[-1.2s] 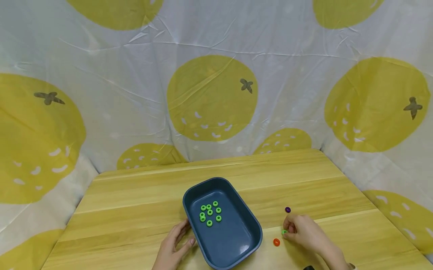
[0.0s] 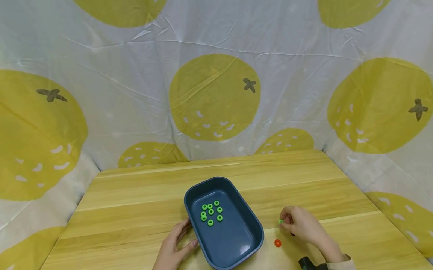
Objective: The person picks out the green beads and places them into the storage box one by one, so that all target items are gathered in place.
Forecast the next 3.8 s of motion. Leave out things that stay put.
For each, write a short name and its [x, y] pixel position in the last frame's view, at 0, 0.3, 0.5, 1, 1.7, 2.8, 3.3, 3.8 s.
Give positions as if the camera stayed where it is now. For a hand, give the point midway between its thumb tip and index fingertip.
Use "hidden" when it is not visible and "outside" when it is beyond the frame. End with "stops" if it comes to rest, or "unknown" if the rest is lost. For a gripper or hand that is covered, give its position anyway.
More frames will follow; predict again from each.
green bead: [281, 222] [263, 208] [253, 205] [238, 201] [222, 202] hidden hidden hidden
right hand: [276, 226] [259, 212] [248, 209] [233, 205] [217, 206] [217, 215] stops

